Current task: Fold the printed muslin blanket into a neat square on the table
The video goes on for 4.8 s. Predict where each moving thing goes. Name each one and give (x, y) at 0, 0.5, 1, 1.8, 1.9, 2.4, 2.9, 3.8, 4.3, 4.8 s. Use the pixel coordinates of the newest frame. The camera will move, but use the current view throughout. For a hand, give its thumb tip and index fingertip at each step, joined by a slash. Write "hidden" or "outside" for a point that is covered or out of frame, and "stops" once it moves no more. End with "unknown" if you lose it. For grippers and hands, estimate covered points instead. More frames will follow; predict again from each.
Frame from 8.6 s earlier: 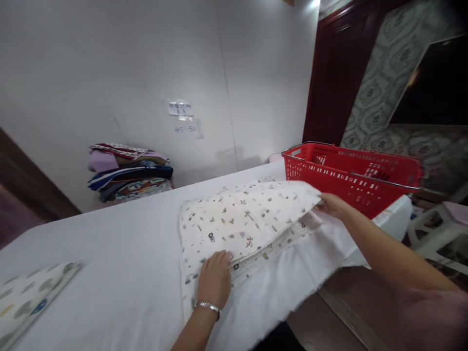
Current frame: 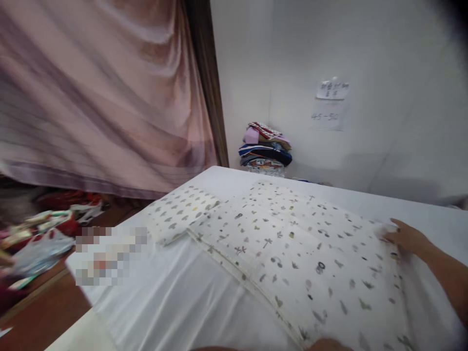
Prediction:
white muslin blanket with small prints: hidden hidden (301, 253) (296, 251) (295, 252) (291, 254) stops

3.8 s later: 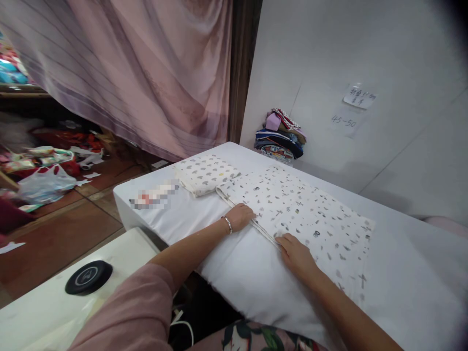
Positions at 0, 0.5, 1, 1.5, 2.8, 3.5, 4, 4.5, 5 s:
left hand: (250, 218)/(255, 218) (245, 216)/(250, 214) (247, 213)/(247, 215) (245, 215)/(245, 216) (247, 214)/(249, 215) (249, 212)/(249, 214) (242, 217)/(250, 214) (248, 229)/(250, 230) (218, 204)/(223, 200)
right hand: (283, 247)/(275, 242) (283, 243)/(275, 239) (282, 243)/(274, 239) (279, 245)/(273, 243) (283, 242)/(277, 240) (284, 244)/(278, 241) (283, 251)/(275, 240) (301, 271)/(286, 262) (295, 264)/(281, 257)

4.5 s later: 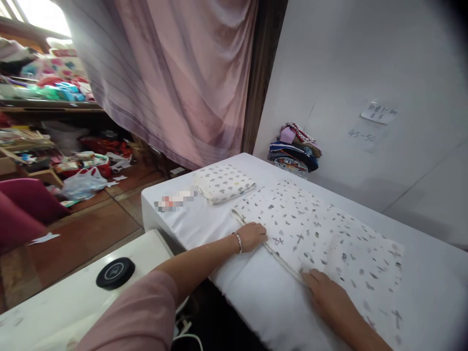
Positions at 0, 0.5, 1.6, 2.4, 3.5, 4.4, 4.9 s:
white muslin blanket with small prints: (322, 237) (322, 238) (322, 240) (308, 229) (304, 228) (307, 226) (319, 249)
left hand: (264, 240)/(266, 242) (234, 212)/(239, 208) (240, 219)/(241, 222) (280, 255)/(296, 247) (300, 271)/(304, 274) (296, 269)/(299, 274) (329, 324)/(330, 325)
right hand: (322, 293)/(304, 281) (314, 284)/(297, 274) (312, 291)/(298, 281) (307, 274)/(300, 271) (385, 317)/(391, 304) (387, 326)/(374, 315) outside

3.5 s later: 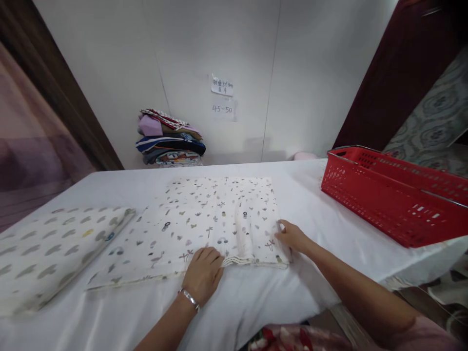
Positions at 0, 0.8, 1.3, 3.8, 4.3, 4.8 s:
white muslin blanket with small prints: (210, 222) (209, 220) (229, 229) (230, 213) stops
left hand: (221, 266)/(226, 264) (218, 268)/(223, 268) (257, 279)/(258, 278) (168, 197)/(160, 200) (159, 251)/(146, 247) unknown
right hand: (278, 234)/(278, 222) (278, 243)/(273, 241) (320, 247)/(316, 247) unknown

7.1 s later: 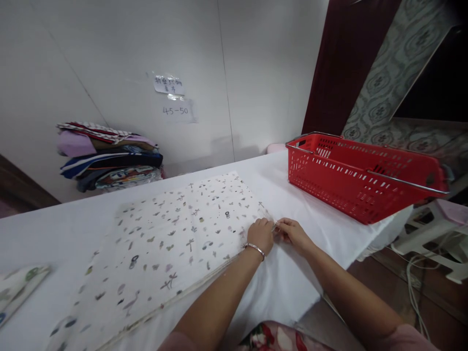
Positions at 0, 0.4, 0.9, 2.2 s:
left hand: (271, 232)/(273, 229) (267, 217)/(266, 219) (265, 219)/(266, 220) (265, 221)/(264, 224)
right hand: (275, 223)/(277, 227) (282, 222)/(283, 227) (276, 232)/(278, 234) (276, 233)/(277, 233)

